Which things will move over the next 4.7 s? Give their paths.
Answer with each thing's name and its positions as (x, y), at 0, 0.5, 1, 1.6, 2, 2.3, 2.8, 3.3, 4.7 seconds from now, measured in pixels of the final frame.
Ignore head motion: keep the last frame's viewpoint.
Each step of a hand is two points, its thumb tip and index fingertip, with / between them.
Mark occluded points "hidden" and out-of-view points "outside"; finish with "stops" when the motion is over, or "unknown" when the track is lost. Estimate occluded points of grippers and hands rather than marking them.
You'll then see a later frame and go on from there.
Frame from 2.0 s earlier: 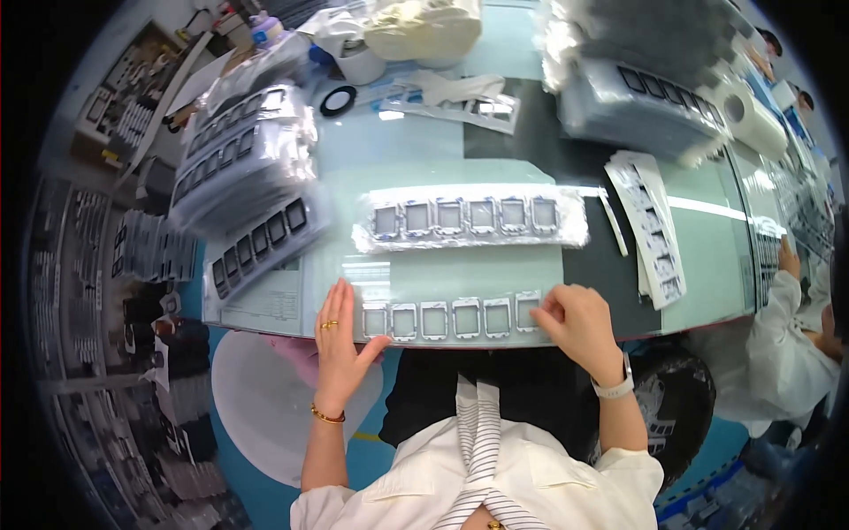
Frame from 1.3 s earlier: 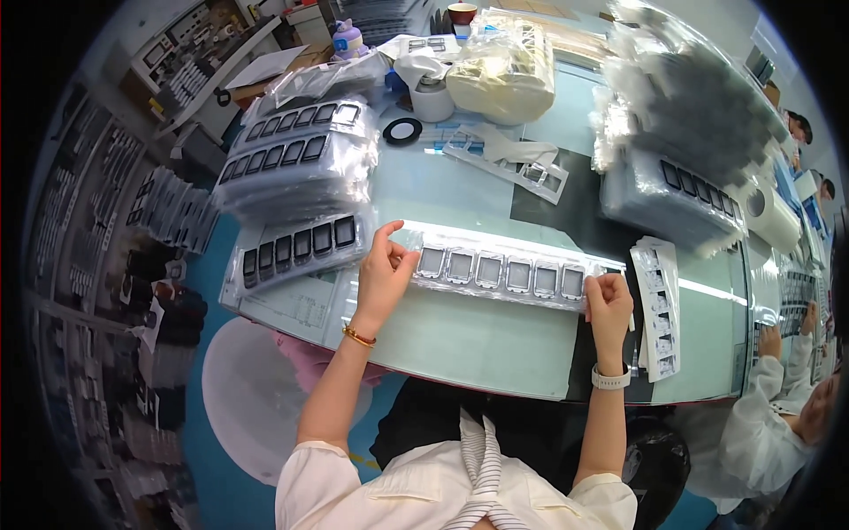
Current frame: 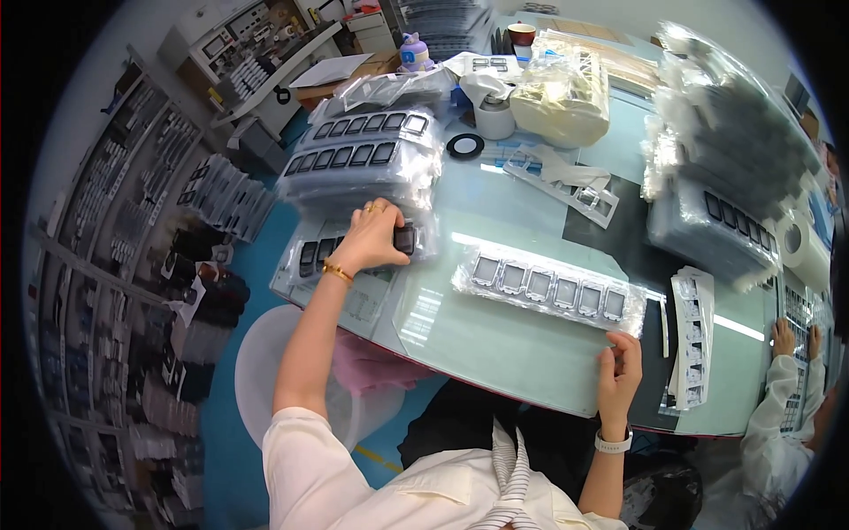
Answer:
film strip of six black screen lenses: (356, 246) (508, 358) (518, 360) stops
clear protective cover film: (356, 246) (508, 358) (516, 360) (515, 360) (515, 357) (520, 357) (390, 316) (341, 300) hidden
white adhesive backing sheet with cutouts: (694, 338) (694, 338) (694, 338) (694, 338) (694, 338) (694, 338) (694, 338) (694, 338) (510, 431)
left hand: (402, 258)/(396, 226) (557, 400)/(566, 369) (573, 409)/(588, 394) (576, 404)/(583, 400) (571, 385)/(574, 383) (579, 374)/(579, 372) (325, 304)/(337, 296) (297, 299)/(307, 283) (509, 414)/(536, 394)
right hand: (607, 351)/(609, 337) (589, 378)/(592, 371) (591, 405)/(598, 402) (589, 408)/(596, 406) (594, 409)/(601, 408) (606, 397)/(618, 392) (612, 383)/(622, 390) (617, 388)/(625, 388) (565, 415)/(569, 400)

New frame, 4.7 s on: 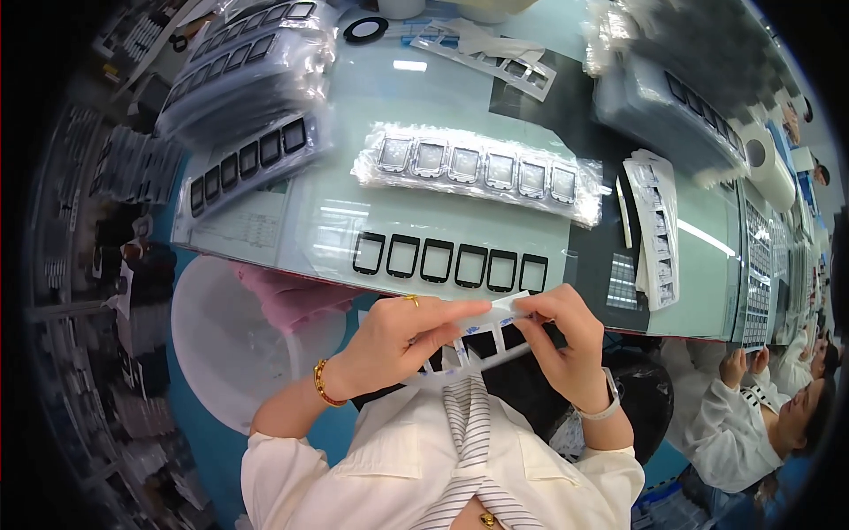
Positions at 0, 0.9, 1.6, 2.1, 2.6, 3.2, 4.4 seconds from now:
white adhesive backing sheet with cutouts: (458, 344) (447, 357) (451, 366) (461, 350) (461, 350) (462, 351) (469, 350)
white adhesive frame with blue print: hidden (508, 329) (560, 318) (535, 277) stops
left hand: (450, 331)/(480, 303) (479, 330)/(491, 312) (502, 342)/(496, 332) (514, 324)/(519, 306) (514, 323)/(519, 305) (516, 323)/(525, 300) (522, 323)/(527, 299)
right hand: (521, 324)/(523, 305) (523, 322)/(524, 311) (581, 311)/(581, 308) (553, 264)/(553, 260) stops

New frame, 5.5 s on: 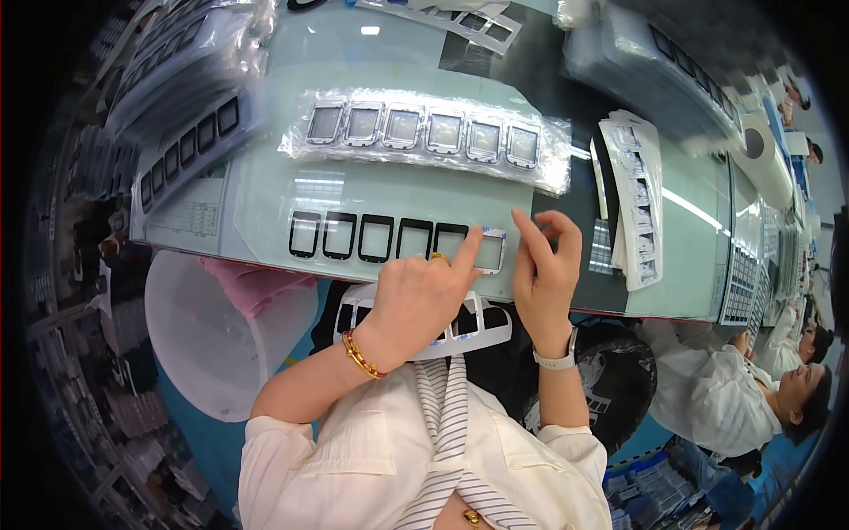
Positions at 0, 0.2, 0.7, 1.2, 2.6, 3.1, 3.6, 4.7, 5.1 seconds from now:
white adhesive backing sheet with cutouts: (424, 326) (426, 327) (434, 351) (429, 347) (405, 327) stops
white adhesive frame with blue print: hidden hidden hidden (453, 335) (452, 251) stops
left hand: (473, 276)/(478, 229) (470, 277)/(476, 231) (462, 312)/(468, 268) (430, 321)/(430, 314) (435, 295)/(437, 278) (438, 293)/(444, 274) (443, 294)/(455, 278) (450, 292)/(462, 275) (451, 296)/(460, 274)
right hand: (524, 240)/(516, 222) (526, 256)/(507, 236) (485, 328)/(479, 310) (472, 324)/(470, 317) (476, 234)/(479, 230) (475, 235)/(476, 229) (475, 236)/(477, 231) (502, 261)/(481, 243) (494, 256)/(473, 234)

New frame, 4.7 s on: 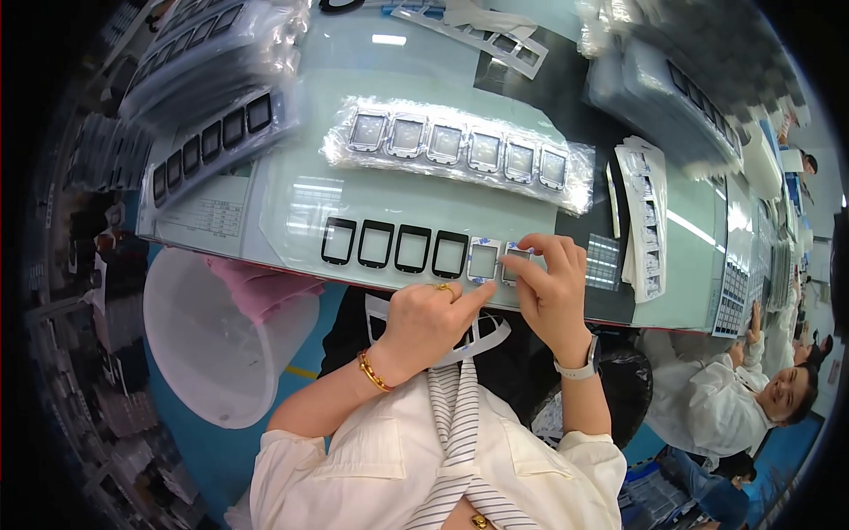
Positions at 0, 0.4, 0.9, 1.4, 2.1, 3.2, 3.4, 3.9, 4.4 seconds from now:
white adhesive backing sheet with cutouts: (436, 331) (436, 334) (425, 353) (418, 337) (429, 333) (428, 333) (429, 331) (417, 342) (409, 352)
white adhesive frame with blue print: hidden hidden (454, 336) (473, 329) (453, 259) stops
left hand: (478, 302)/(490, 287) (479, 306)/(490, 286) (434, 330)/(432, 318) (407, 299)/(405, 298) (436, 302)/(436, 287) (439, 295)/(444, 282) (440, 295)/(445, 281) (430, 314)/(422, 287) (406, 320)/(400, 316)
right hand: (527, 274)/(511, 257) (521, 269)/(505, 248) (471, 339)/(474, 329) (484, 328)/(486, 321) (476, 243)/(479, 241) (475, 241)/(478, 234) (472, 238)/(475, 229) (450, 330)/(455, 318) (445, 330)/(440, 320)

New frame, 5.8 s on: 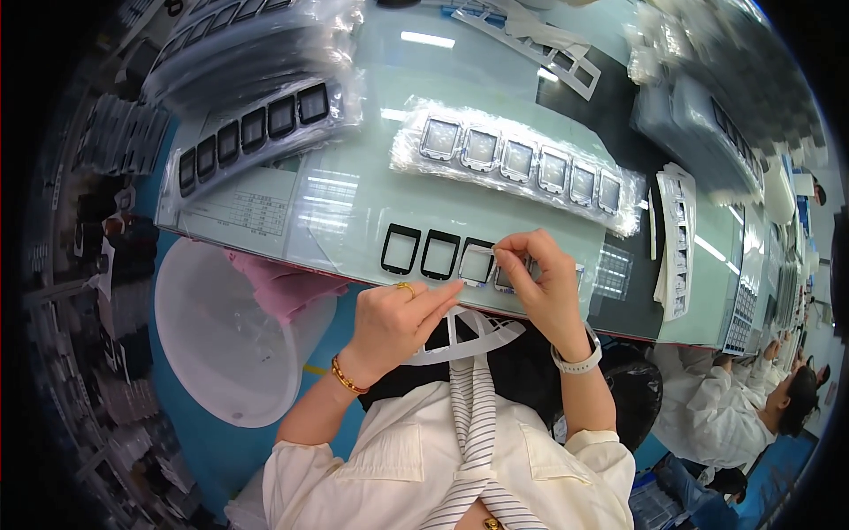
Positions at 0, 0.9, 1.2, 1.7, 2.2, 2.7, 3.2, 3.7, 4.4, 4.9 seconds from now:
white adhesive backing sheet with cutouts: (451, 338) (445, 342) (451, 343) (447, 333) (446, 334) (448, 337) (448, 354) (467, 341) (434, 348) (434, 330)
white adhesive frame with blue print: hidden hidden hidden hidden hidden hidden hidden hidden (439, 340) (443, 258)
left hand: (449, 301)/(460, 282) (460, 307)/(475, 294) (468, 306)/(482, 292) (448, 298)/(462, 283) (447, 296)/(461, 282) (449, 295)/(461, 284) (467, 329)/(466, 297) (439, 321)/(437, 313) (420, 312)/(417, 309) (421, 302)/(426, 288)
right hand: (501, 254)/(502, 251) (500, 255)/(501, 250) (501, 254)/(501, 248) (504, 252)/(503, 245) (500, 244)/(502, 239) (520, 266)/(503, 238) (486, 335)/(471, 300) (515, 279)/(504, 261) (467, 333)/(463, 324) (471, 240)/(471, 236)

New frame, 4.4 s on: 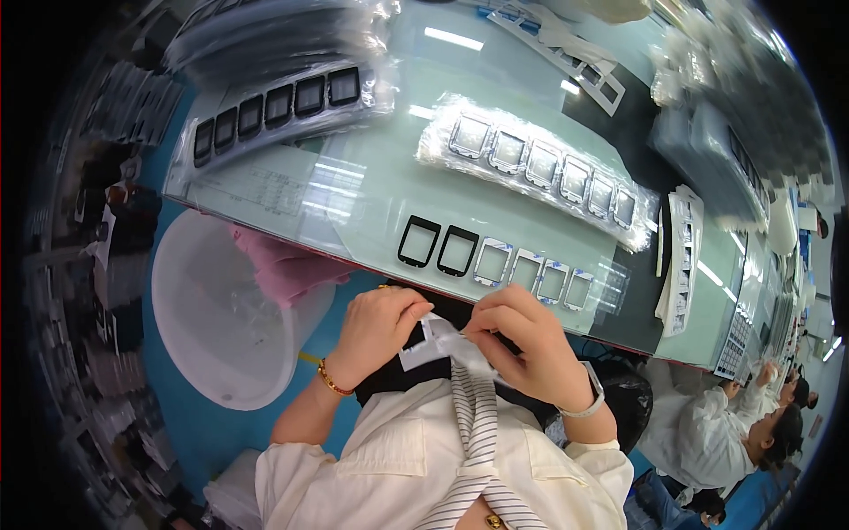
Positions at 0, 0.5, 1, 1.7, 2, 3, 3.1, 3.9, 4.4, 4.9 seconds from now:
white adhesive backing sheet with cutouts: (442, 344) (443, 326) (439, 327) (442, 328) (441, 329) (444, 340) (441, 346) (441, 348) (393, 333) (393, 329)
white adhesive frame with blue print: (450, 337) (459, 255) stops
white adhesive frame with blue print: hidden hidden hidden hidden hidden hidden hidden (443, 327) (423, 246) (423, 245)
left hand: (429, 307)/(425, 303) (432, 297)/(439, 283) (435, 297)/(442, 281) (433, 294)/(450, 280) (437, 298)/(457, 284) (444, 317)/(444, 286) (442, 323)/(435, 282) (416, 311)/(407, 317) (408, 286)/(403, 277) (409, 285)/(407, 274)
right hand: (478, 331)/(476, 322) (488, 240)/(488, 235) (486, 242)/(489, 236) (483, 242)/(486, 236) (481, 245)/(484, 238) (482, 302)/(477, 259) (470, 329)/(459, 293) (466, 312)/(465, 304) (451, 229)/(453, 228) (448, 230)/(452, 227)

